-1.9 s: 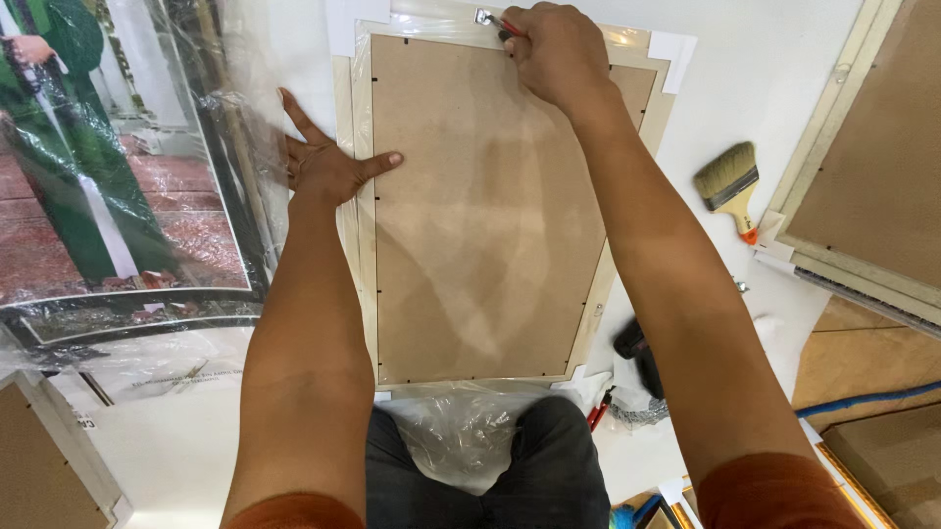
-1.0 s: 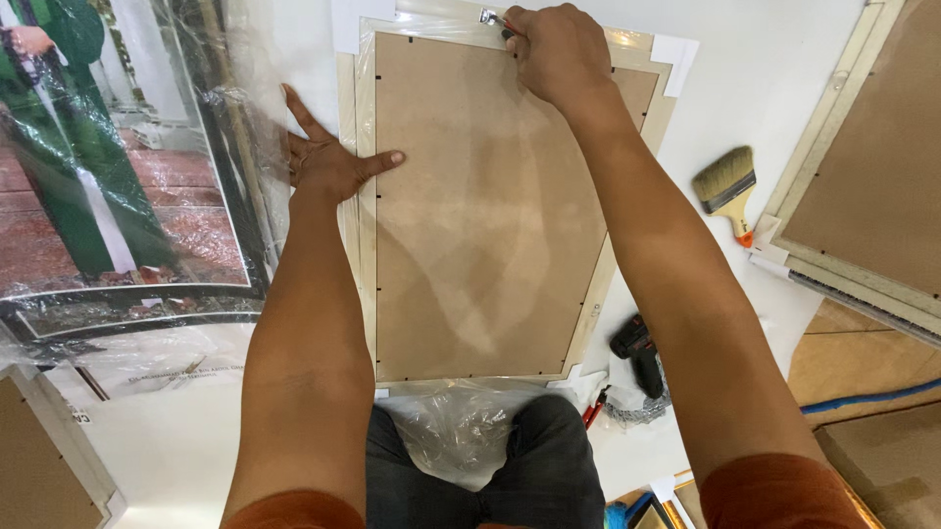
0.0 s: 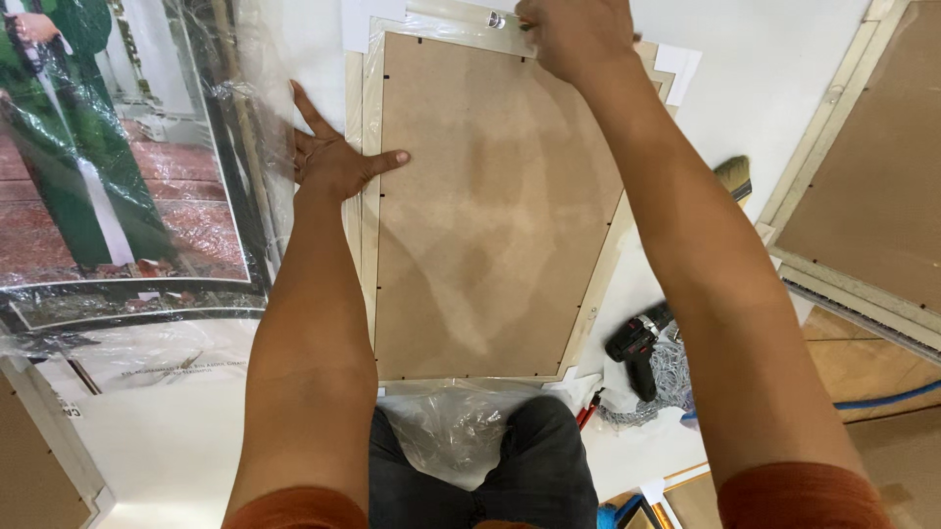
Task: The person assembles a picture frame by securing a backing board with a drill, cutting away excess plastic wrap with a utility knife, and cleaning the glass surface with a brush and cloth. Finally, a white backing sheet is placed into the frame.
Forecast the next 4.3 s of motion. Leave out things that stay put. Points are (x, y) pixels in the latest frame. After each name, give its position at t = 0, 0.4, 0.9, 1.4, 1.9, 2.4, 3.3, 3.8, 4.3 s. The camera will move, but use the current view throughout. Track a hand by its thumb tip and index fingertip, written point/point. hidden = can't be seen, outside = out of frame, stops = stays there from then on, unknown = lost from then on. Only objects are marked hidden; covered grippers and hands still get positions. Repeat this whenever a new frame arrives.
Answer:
red utility knife: (525, 23) (518, 26) (515, 25) (511, 22) (513, 23) (514, 28) (516, 37) (609, 135) (648, 295)
black cordless drill: (637, 342) (637, 342) (637, 342) (637, 342) (637, 342) (637, 342) (637, 342) (637, 342) (686, 340)
left hand: (406, 161)/(286, 90) (405, 160)/(285, 92) (405, 159)/(285, 89) (406, 159)/(286, 89) (406, 160)/(285, 90) (405, 160)/(284, 91) (403, 161)/(284, 92) (394, 159)/(279, 94) (373, 149)/(271, 87)
right hand: (537, 26)/(532, 28) (534, 29)/(517, 24) (536, 25)/(518, 20) (537, 24)/(515, 12) (539, 28)/(531, 27) unknown

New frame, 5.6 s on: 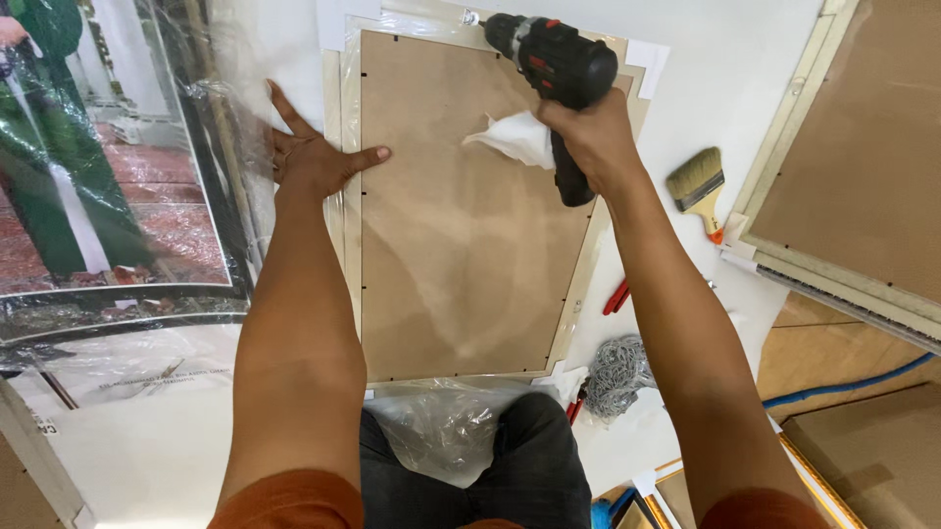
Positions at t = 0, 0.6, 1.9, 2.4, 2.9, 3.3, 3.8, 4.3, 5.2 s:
black cordless drill: (562, 71) (547, 40) (534, 34) (538, 35) (590, 95) (693, 280) (670, 282) stops
white tissue: (515, 138) (517, 124) (505, 129) (510, 123) (531, 136) (662, 272) hidden hidden hidden
right hand: (543, 109)/(545, 99) (541, 81)/(551, 76) (531, 76)/(545, 70) (533, 77)/(548, 72) (565, 130)/(578, 124) (673, 295)/(700, 282) (645, 310)/(692, 285) (501, 66)/(506, 40) (490, 40)/(489, 35)

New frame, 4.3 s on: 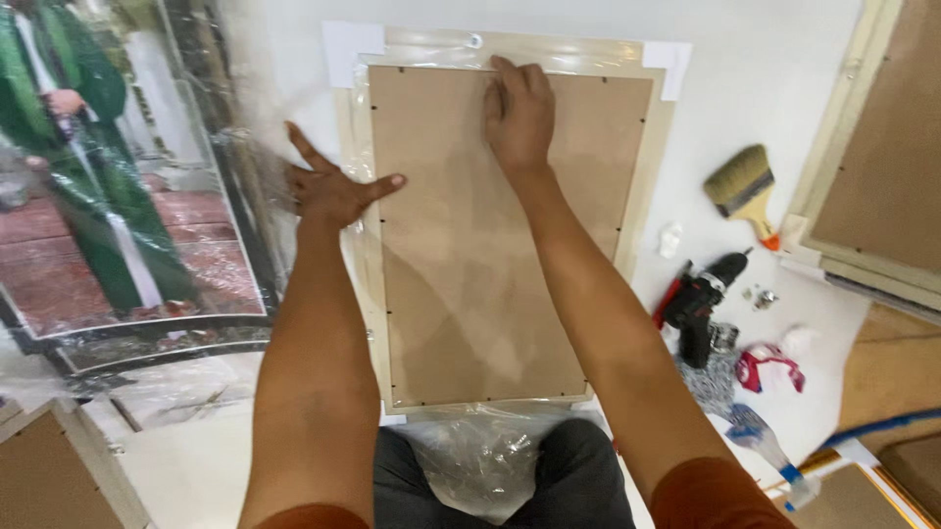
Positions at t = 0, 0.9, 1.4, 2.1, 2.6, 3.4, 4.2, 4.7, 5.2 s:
small metal frame hanger: (475, 41) (475, 41) (475, 41) (475, 41) (475, 49) (468, 48) (534, 162) (750, 302) hidden
left hand: (401, 180)/(284, 130) (409, 181)/(288, 127) (408, 182)/(289, 131) (408, 181)/(286, 126) (406, 181)/(285, 131) (403, 182)/(285, 132) (397, 185)/(284, 137) (371, 178)/(265, 129) (378, 183)/(264, 133)
right hand: (493, 86)/(495, 60) (481, 61)/(480, 57) (481, 62)/(481, 55) (460, 88)/(478, 56) (462, 55)/(473, 58) (461, 49)/(465, 61) (532, 176)/(533, 174) (743, 309)/(738, 310) (544, 245)/(582, 210)

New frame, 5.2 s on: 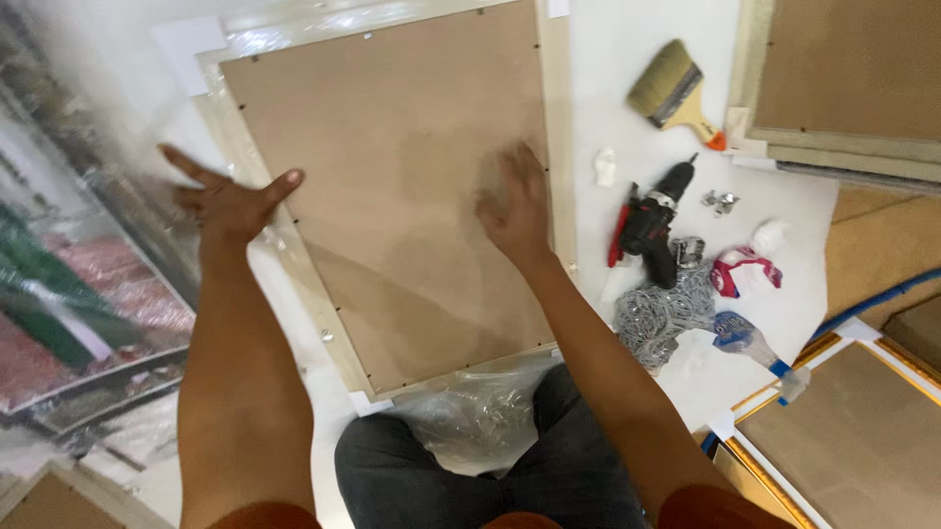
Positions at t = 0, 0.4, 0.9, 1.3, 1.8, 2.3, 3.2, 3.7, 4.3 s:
red-handled pliers: (616, 363) (616, 363) (616, 363) (630, 366) (627, 343) (678, 373) (392, 287) (384, 282) (390, 260)
left hand: (298, 178)/(158, 154) (300, 178)/(165, 148) (293, 211)/(209, 185) (379, 362)/(305, 349) (367, 367)/(281, 394) (382, 378)/(294, 398) (397, 384)/(306, 397) stops
right hand: (485, 203)/(517, 157) (458, 301)/(465, 257) (482, 359)/(467, 319) (648, 368)/(649, 362) (625, 376)/(638, 376) (655, 408)/(658, 397) (396, 338)/(385, 325) (387, 333)/(377, 317) (377, 322)/(370, 303)

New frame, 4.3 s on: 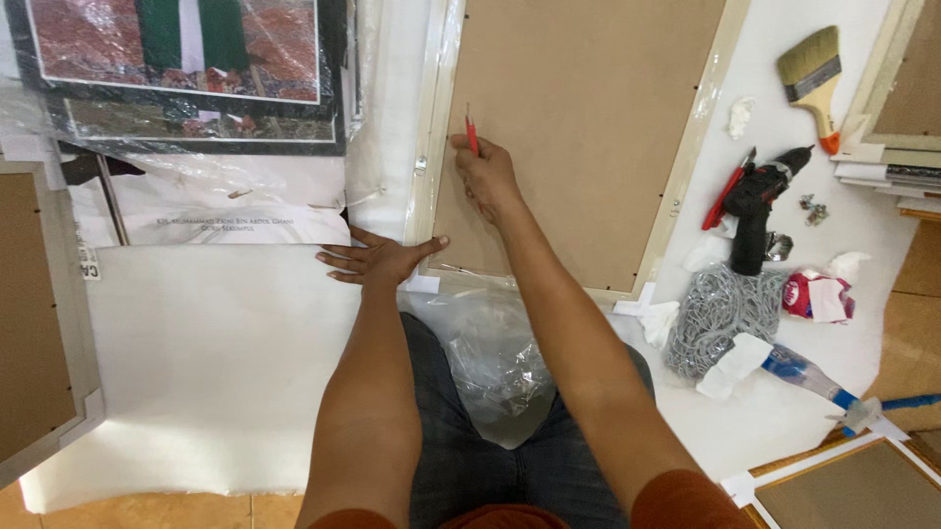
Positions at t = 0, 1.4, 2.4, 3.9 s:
red-handled pliers: (472, 137) (510, 137) (479, 31) outside
left hand: (446, 241)/(340, 230) (429, 170)/(404, 137) (467, 60)/outside (467, 57)/outside
right hand: (460, 156)/(454, 145) (502, 143)/(534, 111) (492, 20)/outside outside

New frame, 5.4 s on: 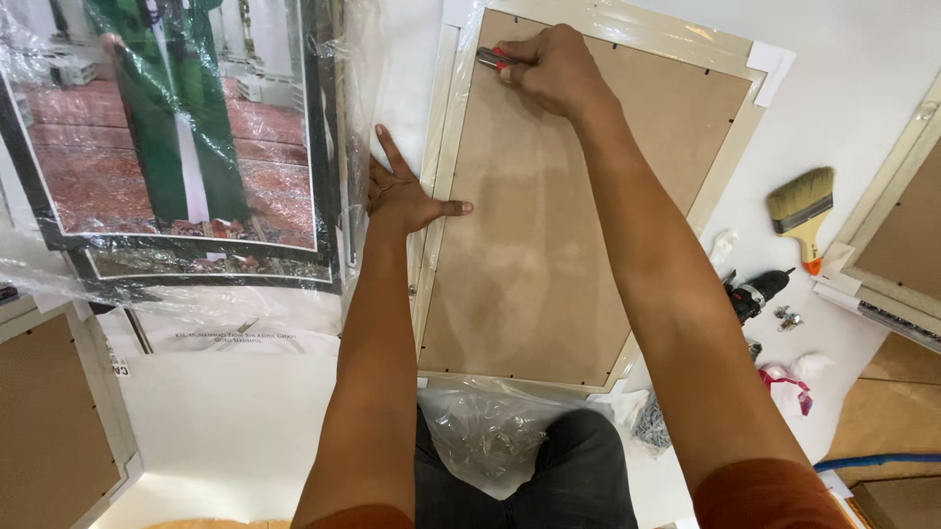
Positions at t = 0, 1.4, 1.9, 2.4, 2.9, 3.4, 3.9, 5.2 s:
red-handled pliers: (497, 60) (493, 84) (503, 78) (510, 75) (583, 108) (596, 105) (606, 107) (674, 135)
right hand: (504, 72)/(502, 45) (504, 48)/(498, 61) (516, 37)/(501, 55) (522, 37)/(510, 53) (592, 69)/(582, 85) (612, 71)/(602, 86) (626, 78)/(613, 88) (703, 113)/(684, 114)

